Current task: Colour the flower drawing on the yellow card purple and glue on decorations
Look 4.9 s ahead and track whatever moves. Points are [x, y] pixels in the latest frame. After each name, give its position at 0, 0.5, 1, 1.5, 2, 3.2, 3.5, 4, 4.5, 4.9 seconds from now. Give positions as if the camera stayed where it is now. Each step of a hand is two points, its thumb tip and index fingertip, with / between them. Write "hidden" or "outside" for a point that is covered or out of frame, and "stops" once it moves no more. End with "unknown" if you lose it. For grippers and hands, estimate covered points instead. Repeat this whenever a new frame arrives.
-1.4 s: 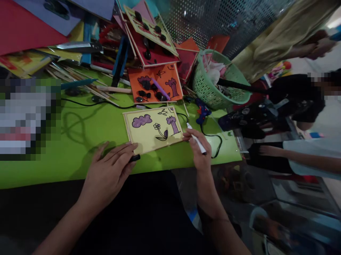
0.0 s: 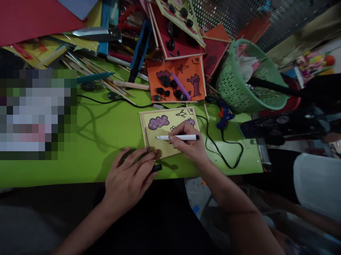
white marker with black tip: [178, 137] [177, 138] [179, 138] [180, 136] [181, 137] [183, 135] [185, 134] [179, 139] [177, 139] [175, 141]
right hand: [168, 137]/[172, 137] [168, 137]/[171, 138] [169, 138]/[173, 139] [170, 135]/[174, 136] [171, 136]/[175, 137] [174, 134]/[178, 135] [177, 132]/[181, 133] [168, 139]/[173, 138] [166, 139]/[171, 139] [165, 141]/[169, 142]

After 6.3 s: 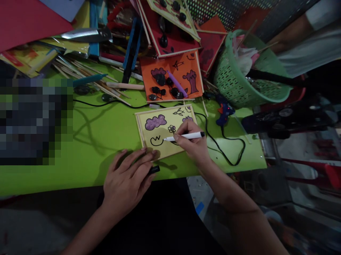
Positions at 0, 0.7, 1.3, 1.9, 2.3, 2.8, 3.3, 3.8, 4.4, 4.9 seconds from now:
white marker with black tip: [184, 137] [183, 135] [186, 135] [183, 146] [184, 146] [183, 147] [185, 148] [185, 144] stops
right hand: [174, 136]/[179, 138] [172, 134]/[177, 135] [178, 136]/[180, 133] [171, 146]/[177, 146] [171, 146]/[178, 146] [172, 147]/[179, 148] [173, 149]/[180, 149] [174, 143]/[181, 144] stops

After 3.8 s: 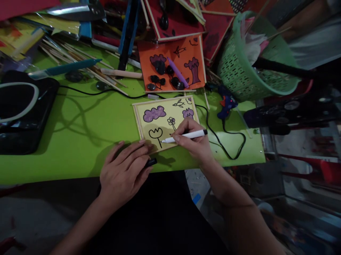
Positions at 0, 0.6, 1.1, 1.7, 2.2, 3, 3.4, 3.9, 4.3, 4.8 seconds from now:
white marker with black tip: [184, 137] [183, 135] [183, 136] [184, 137] [184, 137] [196, 126] [183, 143] [178, 144] [178, 145] [184, 145]
right hand: [173, 135]/[180, 137] [171, 135]/[179, 136] [171, 136]/[179, 137] [172, 137]/[179, 139] [172, 137]/[179, 139] [190, 128]/[188, 123] [175, 141]/[181, 142] [170, 143]/[177, 145] [170, 144]/[176, 146] [175, 143]/[183, 145]

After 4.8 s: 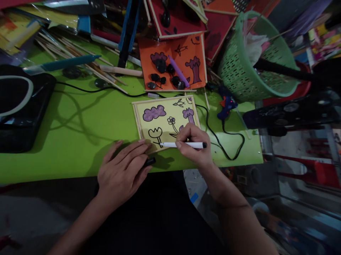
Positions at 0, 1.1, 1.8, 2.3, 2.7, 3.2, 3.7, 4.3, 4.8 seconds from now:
white marker with black tip: [183, 145] [179, 145] [184, 145] [186, 144] [186, 142] [190, 139] [188, 143] [187, 144] [187, 135]
right hand: [175, 143]/[182, 145] [171, 144]/[178, 146] [176, 142]/[183, 143] [179, 141]/[185, 144] [178, 139]/[185, 142] [182, 135]/[189, 139] [180, 140]/[186, 142] [178, 141]/[186, 143] [179, 133]/[181, 134]

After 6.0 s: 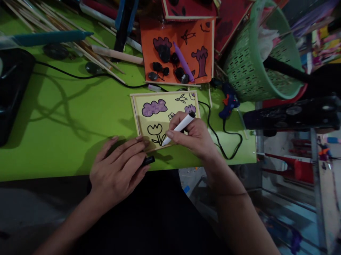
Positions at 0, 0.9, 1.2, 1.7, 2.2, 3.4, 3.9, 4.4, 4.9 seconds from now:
white marker with black tip: [179, 129] [177, 129] [176, 129] [232, 113] [198, 139] [189, 161] [183, 157] [188, 150] [183, 130]
black marker cap: [149, 160] [149, 160] [149, 160] [141, 156] [147, 143] [157, 162] [154, 159] [158, 153] [152, 130]
left hand: [144, 159]/[146, 157] [144, 160]/[146, 157] [144, 159]/[146, 157] [141, 160]/[145, 155] [149, 152]/[149, 150] [164, 171]/[168, 170] [163, 168]/[164, 167] [167, 159]/[162, 159] [157, 139]/[165, 129]
right hand: [164, 133]/[172, 135] [162, 133]/[170, 134] [160, 134]/[169, 134] [233, 111]/[228, 112] [215, 144]/[207, 142] [197, 174]/[194, 168] [198, 167]/[196, 163] [199, 155]/[199, 155] [199, 132]/[196, 134]

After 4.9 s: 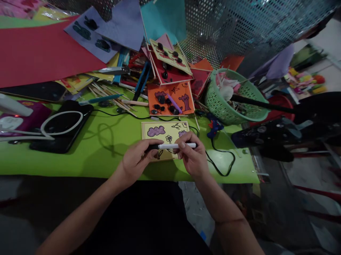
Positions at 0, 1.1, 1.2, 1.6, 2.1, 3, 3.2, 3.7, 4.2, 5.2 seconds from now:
white marker with black tip: [176, 146] [178, 144] [176, 140] [149, 97] [128, 95] stops
black marker cap: [154, 147] [160, 147] [157, 144] [131, 94] [115, 85] stops
purple marker: [174, 103] [174, 103] [174, 103] [174, 103] [174, 103] [172, 103] [173, 102] [172, 102] [173, 102] [185, 100]
pale purple marker cap: [155, 118] [155, 118] [155, 118] [155, 118] [155, 118] hidden hidden hidden hidden [147, 109]
left hand: [156, 149]/[161, 144] [156, 149]/[166, 143] [153, 145]/[162, 138] [132, 131]/[136, 118] [134, 135]/[141, 131] [147, 117]/[146, 118] [147, 115]/[148, 116] [148, 113]/[146, 118] stops
right hand: [179, 142]/[181, 146] [174, 136]/[180, 147] [171, 133]/[177, 142] [139, 96]/[142, 96] [173, 96]/[172, 96] [177, 104]/[175, 103] [177, 106]/[175, 103] [174, 103]/[174, 104] [177, 105]/[175, 104] [183, 103]/[181, 100]

